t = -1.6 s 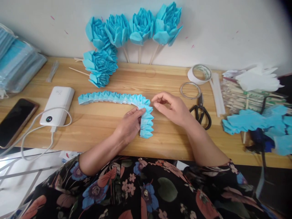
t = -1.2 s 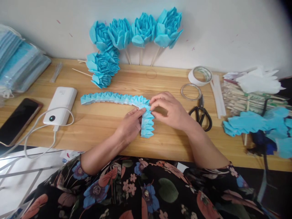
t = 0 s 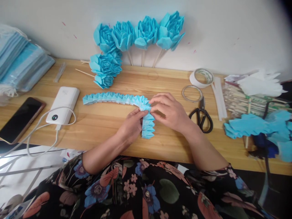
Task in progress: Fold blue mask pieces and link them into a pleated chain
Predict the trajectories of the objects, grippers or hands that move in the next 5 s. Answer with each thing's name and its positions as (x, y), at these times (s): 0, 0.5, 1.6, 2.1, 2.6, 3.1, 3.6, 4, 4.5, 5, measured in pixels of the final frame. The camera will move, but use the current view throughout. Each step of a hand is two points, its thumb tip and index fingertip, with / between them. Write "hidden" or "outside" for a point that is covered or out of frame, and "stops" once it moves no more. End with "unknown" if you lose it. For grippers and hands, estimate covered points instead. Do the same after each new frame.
left hand: (150, 111)/(149, 111) (148, 110)/(148, 111) (154, 115)/(152, 114) (152, 114)/(151, 114) (150, 112)/(149, 116) (147, 110)/(146, 116) (147, 111)/(147, 116) (147, 111)/(145, 117) (150, 112)/(153, 117) (144, 109)/(148, 110)
right hand: (153, 112)/(151, 114) (156, 108)/(156, 107) (154, 111)/(149, 105) (152, 113)/(147, 102) (152, 110)/(147, 104) (154, 110)/(153, 114) (153, 112)/(152, 115) (155, 111)/(152, 113) (157, 110)/(156, 107) (168, 104)/(163, 102)

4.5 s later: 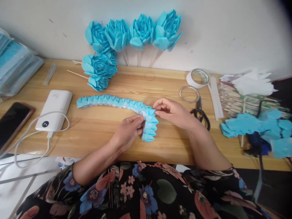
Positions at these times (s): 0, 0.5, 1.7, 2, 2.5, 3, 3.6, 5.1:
blue pleated chain of folded mask pieces: (122, 103) (123, 100) (128, 101) stops
left hand: (148, 116)/(151, 120) (141, 113)/(146, 114) (148, 116)/(146, 118) (148, 116)/(147, 117) (148, 116)/(146, 118) (147, 117)/(147, 117) (146, 117)/(148, 117) (146, 118)/(145, 121)
right hand: (155, 113)/(154, 109) (165, 106)/(160, 104) (162, 111)/(155, 112) (165, 110)/(157, 110) (162, 110)/(154, 112) (169, 109)/(159, 109) (162, 111)/(153, 112) (162, 109)/(158, 108)

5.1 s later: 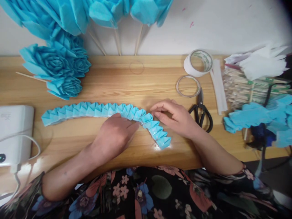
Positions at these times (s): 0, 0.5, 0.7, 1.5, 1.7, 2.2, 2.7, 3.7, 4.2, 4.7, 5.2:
blue pleated chain of folded mask pieces: (112, 109) (111, 110) (112, 110) (115, 111) stops
right hand: (155, 113)/(151, 112) (154, 114)/(149, 111) (153, 113)/(148, 109) (170, 112)/(158, 116) (161, 118)/(154, 124) (168, 114)/(161, 118) (167, 127)/(158, 128) (175, 126)/(165, 129) (168, 134)/(160, 135) (175, 144)/(166, 145) (176, 141)/(168, 144)

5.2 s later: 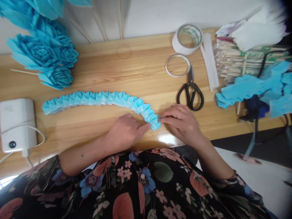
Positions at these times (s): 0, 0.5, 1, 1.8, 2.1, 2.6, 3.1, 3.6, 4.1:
blue pleated chain of folded mask pieces: (107, 98) (107, 99) (103, 95) (94, 94) (94, 93) (94, 93) (91, 92) (92, 93) (94, 96)
left hand: (146, 129)/(147, 126) (144, 129)/(146, 128) (134, 113)/(141, 116) (137, 85)/(136, 88) (139, 84)/(137, 87) (138, 82)/(135, 90) (137, 76)/(136, 82) (139, 78)/(136, 82) (138, 88)/(135, 90)
right hand: (167, 120)/(160, 122) (145, 95)/(143, 98) (143, 91)/(145, 93) (143, 90)/(138, 80) (146, 86)/(139, 76) (145, 87)/(139, 76) (147, 81)/(142, 71) (144, 86)/(140, 75) (141, 89)/(136, 78)

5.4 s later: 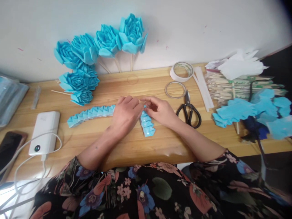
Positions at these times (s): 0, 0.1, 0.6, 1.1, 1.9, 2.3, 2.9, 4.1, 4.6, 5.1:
blue pleated chain of folded mask pieces: (111, 110) (111, 110) (109, 111) (109, 111) (101, 113) (106, 110) (107, 110) (108, 110) (108, 111) (110, 112)
left hand: (143, 106)/(140, 112) (143, 107)/(141, 110) (141, 107)/(142, 108) (140, 106)/(139, 108) (136, 107)/(137, 107) (144, 108)/(144, 109) (144, 106)/(144, 109) (139, 111)/(139, 115) (139, 111)/(140, 115) (144, 116)/(145, 121)
right hand: (145, 109)/(139, 101) (145, 109)/(140, 101) (144, 109)/(140, 100) (146, 108)/(140, 99) (153, 104)/(148, 103) (150, 115)/(150, 115) (150, 116)/(149, 116) (150, 120)/(150, 123) stops

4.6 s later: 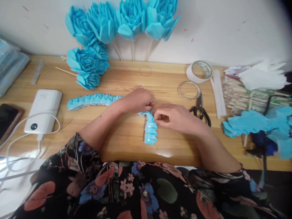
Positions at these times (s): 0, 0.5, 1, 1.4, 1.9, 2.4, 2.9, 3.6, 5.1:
blue pleated chain of folded mask pieces: (115, 99) (118, 101) (118, 101) (117, 100) (117, 101) (117, 101) (117, 101) (119, 103) (119, 105)
left hand: (148, 106)/(148, 110) (155, 112)/(154, 116) (149, 110)/(148, 117) (149, 109)/(144, 115) (144, 110)/(146, 118) (147, 111)/(144, 118) (146, 111)/(145, 118) (142, 130)/(144, 129) (144, 124)/(141, 131)
right hand: (159, 120)/(158, 122) (158, 118)/(157, 120) (157, 119)/(155, 121) (157, 119)/(156, 122) (157, 119)/(155, 121) (157, 121)/(155, 124) (156, 122)/(156, 125) (155, 123)/(156, 124) (151, 125)/(151, 127)

